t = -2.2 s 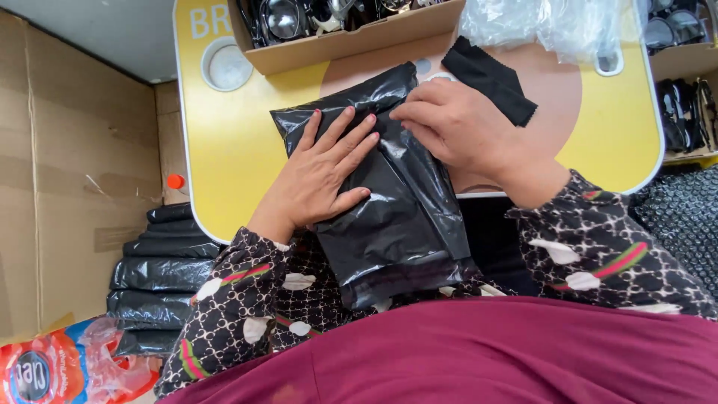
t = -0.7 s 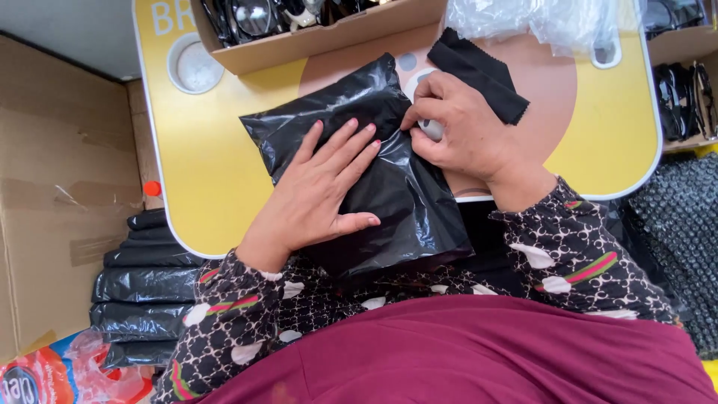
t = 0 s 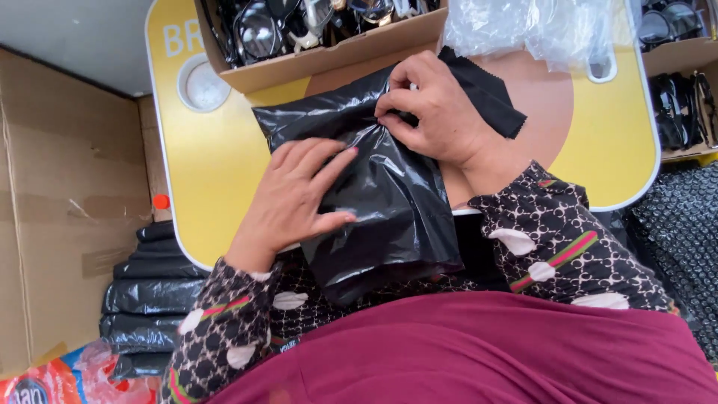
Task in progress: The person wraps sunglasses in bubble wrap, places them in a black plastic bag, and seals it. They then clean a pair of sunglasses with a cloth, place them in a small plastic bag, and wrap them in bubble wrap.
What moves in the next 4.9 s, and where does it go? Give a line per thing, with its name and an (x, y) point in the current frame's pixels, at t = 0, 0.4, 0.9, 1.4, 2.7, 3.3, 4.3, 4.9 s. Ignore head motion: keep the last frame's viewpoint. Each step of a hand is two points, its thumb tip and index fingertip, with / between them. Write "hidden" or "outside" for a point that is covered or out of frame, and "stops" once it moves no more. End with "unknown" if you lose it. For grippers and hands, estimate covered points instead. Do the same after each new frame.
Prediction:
black plastic mailer bag: (365, 180) (370, 188) (361, 185) (356, 176) (346, 166) (349, 161) (355, 165) (356, 164)
left hand: (359, 218)/(356, 150) (337, 208)/(333, 154) (299, 145)/(290, 133) (292, 140)/(293, 130) (287, 149)/(297, 138) (273, 136)/(235, 97) (291, 150)/(280, 148) (304, 157)/(276, 120)
right hand: (378, 108)/(380, 111) (397, 115)/(385, 111) (397, 110)/(389, 114) (389, 98)/(399, 93) (395, 99)/(398, 41) (399, 102)/(397, 62) (396, 135)/(403, 112) (402, 117)/(394, 68)

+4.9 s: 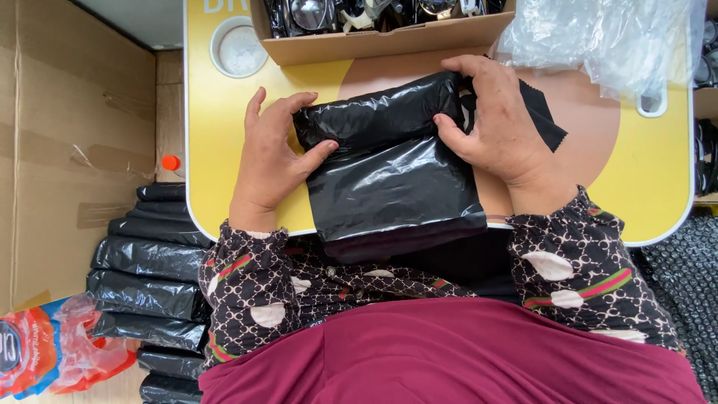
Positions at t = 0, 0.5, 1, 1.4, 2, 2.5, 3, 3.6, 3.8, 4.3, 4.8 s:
black plastic mailer bag: (387, 157) (383, 156) (390, 156) (390, 150) (388, 147) (393, 149) (388, 134) (388, 130) (390, 132) (380, 175) (377, 181)
left hand: (334, 141)/(313, 98) (341, 144)/(314, 135) (315, 130)/(306, 130) (316, 132)/(297, 85) (305, 128)/(303, 116) (326, 133)/(307, 126) (327, 137)/(312, 124) (321, 132)/(309, 90) (321, 142)/(313, 100) (333, 202)/(328, 190) (328, 184)/(294, 131)
right hand: (442, 117)/(446, 65) (440, 129)/(436, 79) (446, 116)/(438, 73) (447, 115)/(442, 54) (446, 115)/(448, 79) (448, 120)/(442, 91) (431, 125)/(432, 98) (434, 122)/(444, 71) (431, 133)/(442, 66) (442, 183)/(439, 168) (445, 186)/(444, 175)

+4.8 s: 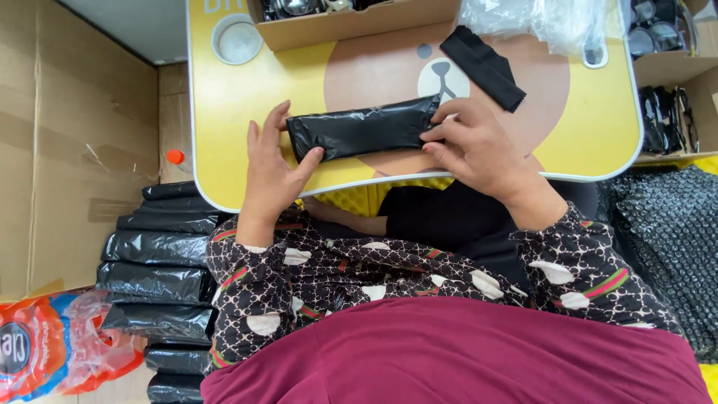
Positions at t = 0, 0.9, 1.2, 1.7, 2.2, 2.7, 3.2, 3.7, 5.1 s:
black plastic mailer bag: (363, 129) (314, 184) (171, 346) (160, 382) (161, 375) (170, 366) (126, 363) hidden hidden
left hand: (322, 152)/(289, 104) (272, 187)/(229, 168) (161, 342)/(119, 328) (149, 385)/(133, 385) (147, 371)/(135, 366) (189, 349)/(171, 349) (234, 264)/(212, 204) (414, 43)/outside (345, 26)/(362, 11)
right hand: (426, 145)/(425, 136) (422, 149)/(411, 119) (276, 293)/(259, 265) (227, 354)/(221, 345) (228, 378)/(215, 363) (222, 381)/(208, 363) (233, 250)/(208, 232) (396, 38)/(391, 6) (392, 66)/outside

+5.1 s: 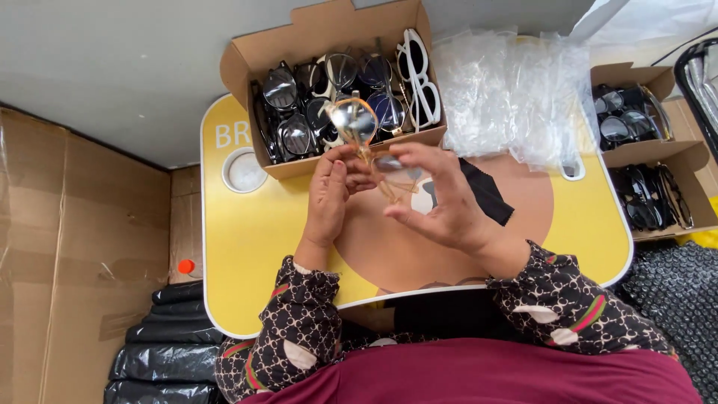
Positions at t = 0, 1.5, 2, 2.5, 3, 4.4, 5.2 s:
amber clear-framed glasses: (372, 148) (363, 195) (366, 191) (366, 190) (360, 164) (361, 186) (361, 175)
black cleaning cloth: (485, 193) (374, 154) (381, 146) (380, 146) (337, 206) (379, 142) (381, 159)
left hand: (336, 163)/(350, 146) (367, 177)/(376, 180) (368, 171)/(378, 169) (369, 172)/(379, 167) (357, 164)/(370, 161) (363, 167)/(374, 162) (358, 169)/(365, 140)
right hand: (380, 215)/(400, 155) (382, 214)/(365, 147) (380, 202)/(377, 136) (380, 200)/(379, 134) (370, 266)/(339, 212) (399, 162)/(384, 139) (391, 171)/(383, 170)

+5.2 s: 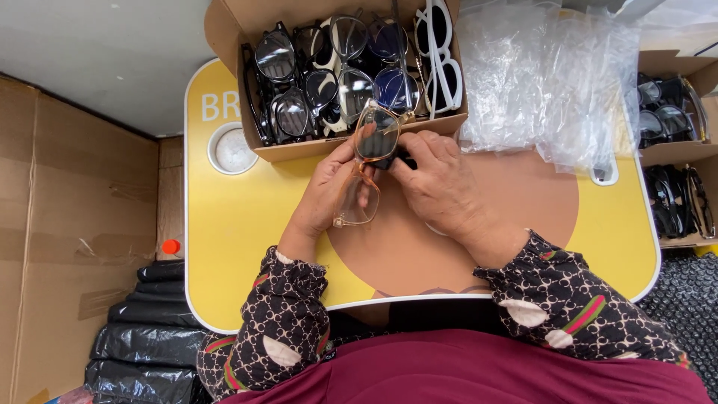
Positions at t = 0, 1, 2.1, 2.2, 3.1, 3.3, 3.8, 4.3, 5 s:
amber clear-framed glasses: (366, 168) (371, 177) (374, 173) (372, 172) (366, 165) (367, 166) (369, 172) (357, 172) (358, 183)
black cleaning cloth: (390, 151) (381, 157) (404, 136) (401, 138) (374, 180) (378, 164) (383, 177) (387, 189) (384, 151)
left hand: (362, 157)/(373, 124) (357, 154)/(379, 137) (381, 182)/(376, 136) (379, 179)/(374, 134) (366, 165)/(363, 123) (367, 164)/(367, 125) (374, 173)/(369, 127) (362, 170)/(356, 120) (345, 173)/(360, 140)
right hand: (400, 163)/(391, 161) (390, 184)/(386, 176) (406, 167)/(404, 138) (402, 171)/(400, 143) (380, 199)/(372, 193) (396, 175)/(379, 166) (397, 183)/(370, 181) (400, 177)/(391, 184) (390, 183)/(386, 153)

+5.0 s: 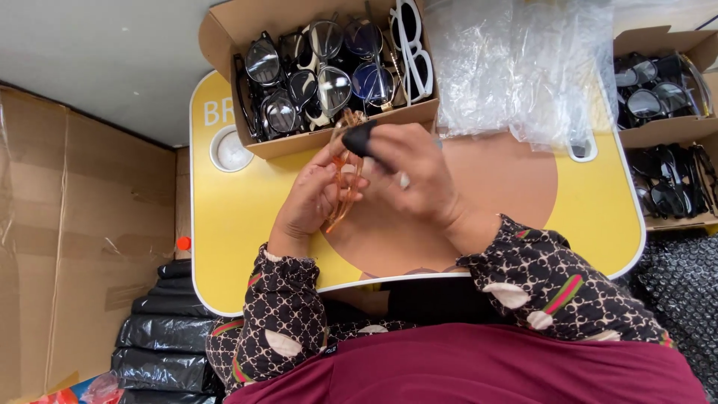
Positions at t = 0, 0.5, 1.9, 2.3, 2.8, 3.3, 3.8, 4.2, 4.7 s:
amber clear-framed glasses: (346, 174) (343, 184) (353, 175) (363, 178) (363, 182) (362, 181) (367, 166) (369, 153) (369, 143)
black cleaning cloth: (361, 140) (347, 140) (365, 164) (383, 154) (389, 153) (387, 154) (384, 158) (389, 148) (369, 166)
left hand: (332, 165)/(346, 135) (337, 171)/(360, 149) (358, 171)/(363, 149) (371, 180)/(372, 137) (363, 176)/(371, 139) (359, 174)/(371, 143) (356, 171)/(369, 140) (345, 166)/(368, 138) (352, 177)/(366, 133)
right hand: (369, 170)/(363, 142) (357, 196)/(341, 144) (366, 166)/(371, 149) (379, 144)/(384, 162) (378, 155)/(385, 159) (378, 149)/(382, 169) (377, 153)/(378, 162) (381, 148)/(385, 152) (360, 171)/(366, 163)

